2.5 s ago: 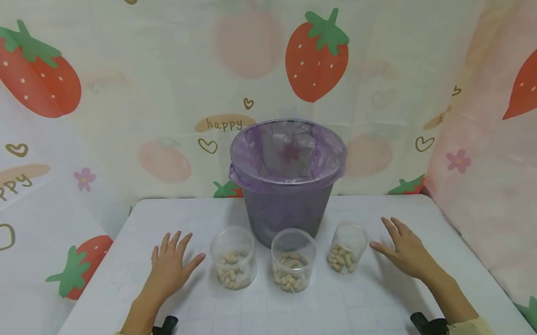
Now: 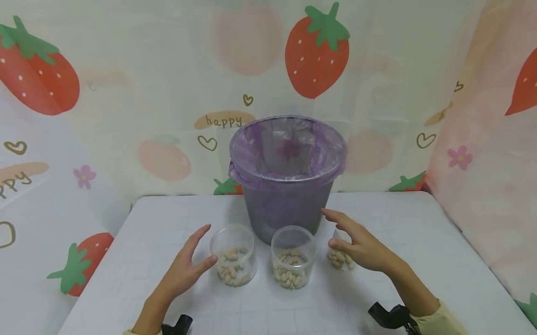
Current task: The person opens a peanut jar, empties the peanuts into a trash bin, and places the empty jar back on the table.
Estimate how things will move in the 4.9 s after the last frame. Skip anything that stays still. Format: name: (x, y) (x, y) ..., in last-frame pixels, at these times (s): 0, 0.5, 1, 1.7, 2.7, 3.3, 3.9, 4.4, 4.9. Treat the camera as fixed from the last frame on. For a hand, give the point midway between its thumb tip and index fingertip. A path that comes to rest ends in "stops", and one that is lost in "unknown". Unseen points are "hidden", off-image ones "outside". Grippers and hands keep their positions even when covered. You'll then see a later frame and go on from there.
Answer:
large clear plastic peanut jar: (234, 259) (234, 259) (234, 259) (234, 259) (233, 258) (232, 260) (232, 260) (228, 259) (227, 247)
clear round plastic jar lid: (232, 243) (232, 243) (232, 243) (232, 243) (231, 245) (231, 246) (230, 246) (226, 242) (224, 231)
left hand: (215, 235) (221, 237) (222, 236) (223, 237) (225, 242) (226, 245) (227, 245) (223, 241) (221, 232)
right hand: (317, 220) (293, 227) (264, 233) (245, 232) (238, 245) (237, 249) (236, 248) (230, 244) (229, 236)

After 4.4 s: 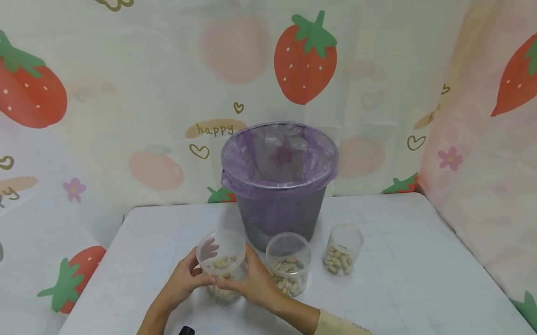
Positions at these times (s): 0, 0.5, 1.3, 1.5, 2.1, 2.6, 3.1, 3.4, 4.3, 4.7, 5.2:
large clear plastic peanut jar: (223, 269) (221, 257) (242, 234) (252, 233) (282, 233) (283, 239) (285, 239) (285, 240) (284, 242) (285, 244) (289, 245)
clear round plastic jar lid: (221, 251) (217, 240) (240, 215) (250, 214) (282, 216) (284, 220) (285, 222) (285, 223) (284, 224) (285, 226) (289, 227)
left hand: (217, 251) (215, 242) (233, 224) (242, 225) (270, 224) (272, 230) (273, 230) (273, 231) (274, 233) (274, 233) (278, 235)
right hand: (224, 254) (223, 246) (244, 223) (256, 224) (284, 224) (287, 230) (287, 230) (286, 231) (292, 228) (298, 219) (284, 219)

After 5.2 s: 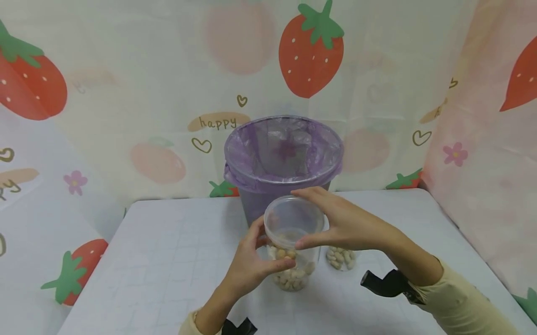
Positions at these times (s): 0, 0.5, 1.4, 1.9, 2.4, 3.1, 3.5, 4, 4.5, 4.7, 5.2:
right hand: (289, 214) (277, 225) (277, 225) (278, 230) (273, 233) (276, 231) (271, 218) (271, 211) (271, 221) (275, 230) (287, 230)

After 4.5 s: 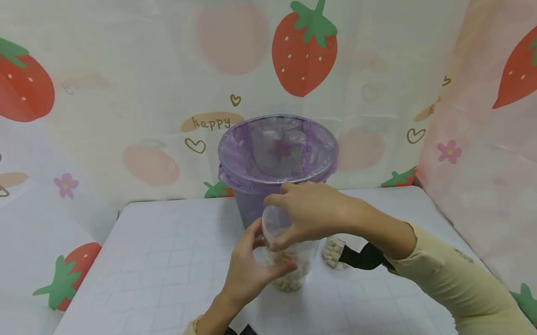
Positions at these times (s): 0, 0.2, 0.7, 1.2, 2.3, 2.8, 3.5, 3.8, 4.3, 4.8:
clear round plastic jar lid: (291, 222) (292, 226) (294, 223) (296, 223) (300, 216) (315, 200) (343, 172) (358, 163) (371, 163) (373, 174)
right hand: (266, 222) (270, 232) (282, 231) (282, 227) (284, 220) (296, 202) (319, 175) (334, 165) (344, 161) (346, 170)

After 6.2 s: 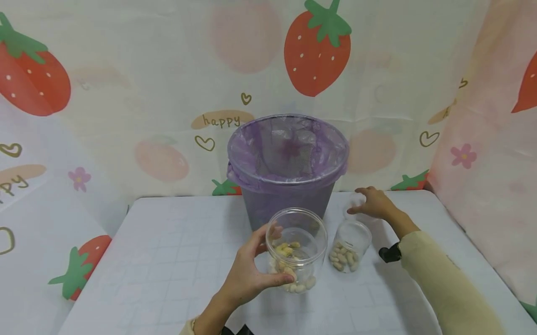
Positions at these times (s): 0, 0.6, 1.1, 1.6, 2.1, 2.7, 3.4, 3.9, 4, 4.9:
right hand: (342, 199) (343, 206) (343, 206) (343, 206) (344, 206) (344, 206) (356, 186) (359, 171) (358, 168) (338, 148)

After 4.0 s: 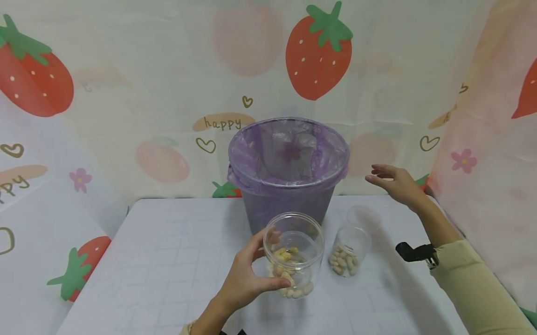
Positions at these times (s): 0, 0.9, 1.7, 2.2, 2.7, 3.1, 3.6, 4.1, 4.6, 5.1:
large clear plastic peanut jar: (293, 255) (290, 254) (290, 255) (290, 255) (290, 255) (281, 250) (249, 223) (223, 199) (204, 169) (204, 148)
left hand: (281, 248) (277, 246) (277, 246) (278, 245) (277, 245) (268, 240) (238, 218) (215, 194) (202, 170) (202, 145)
right hand: (359, 172) (339, 151) stops

